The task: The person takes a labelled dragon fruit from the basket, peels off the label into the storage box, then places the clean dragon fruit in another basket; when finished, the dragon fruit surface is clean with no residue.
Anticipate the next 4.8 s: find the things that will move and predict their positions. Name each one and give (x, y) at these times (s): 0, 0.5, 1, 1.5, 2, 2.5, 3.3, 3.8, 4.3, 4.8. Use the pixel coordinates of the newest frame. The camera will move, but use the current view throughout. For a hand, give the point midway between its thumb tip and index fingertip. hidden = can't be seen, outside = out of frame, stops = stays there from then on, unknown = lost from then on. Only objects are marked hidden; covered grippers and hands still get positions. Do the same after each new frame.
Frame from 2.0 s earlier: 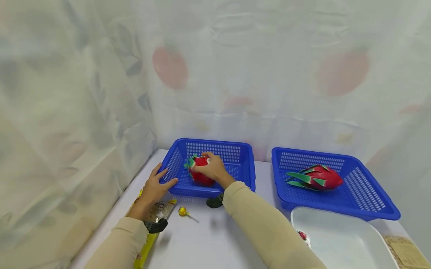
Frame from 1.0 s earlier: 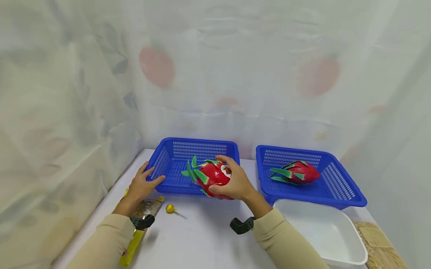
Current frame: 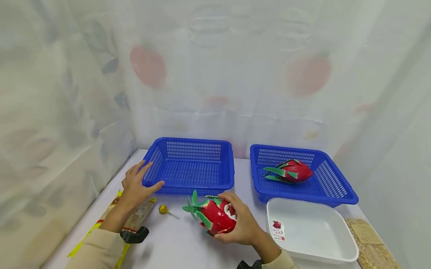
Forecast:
red dragon fruit with green tips: (215, 214) (216, 230) (216, 235) (218, 233) (221, 233) (223, 236) (224, 232) stops
white sticker label with red fruit picture: (230, 211) (231, 223) (227, 228) (227, 227) (229, 231) (231, 235) (253, 210) (282, 203) (294, 215) (292, 225)
left hand: (152, 173) (165, 182) (201, 209) (216, 224) (220, 234) (225, 237) (223, 233) stops
right hand: (211, 216) (213, 233) (212, 240) (213, 239) (213, 232) (220, 230) (248, 203) (283, 198) (293, 211) (290, 223)

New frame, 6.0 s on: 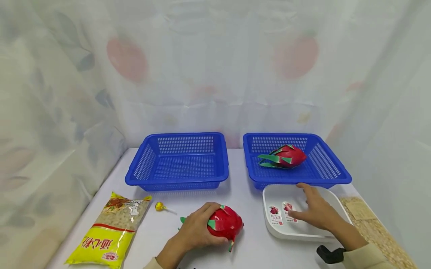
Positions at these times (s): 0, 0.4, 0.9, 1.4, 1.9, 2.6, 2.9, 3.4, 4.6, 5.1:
red dragon fruit with green tips: (223, 223) (223, 223) (223, 224) (223, 223) (224, 223) (223, 224) (222, 225) (237, 187) (300, 155) (297, 165)
left hand: (222, 224) (222, 224) (222, 225) (222, 225) (222, 225) (221, 228) (218, 228) (232, 191) (296, 157) (295, 166)
right hand: (288, 200) (301, 188) (330, 169) (339, 164) (336, 171) (332, 176) stops

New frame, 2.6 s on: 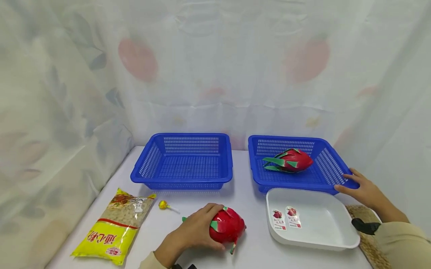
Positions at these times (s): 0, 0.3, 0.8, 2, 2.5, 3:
red dragon fruit with green tips: (225, 226) (224, 226) (240, 189) (306, 159) (303, 169) (300, 175)
left hand: (222, 229) (219, 229) (234, 192) (301, 161) (300, 170) (299, 168)

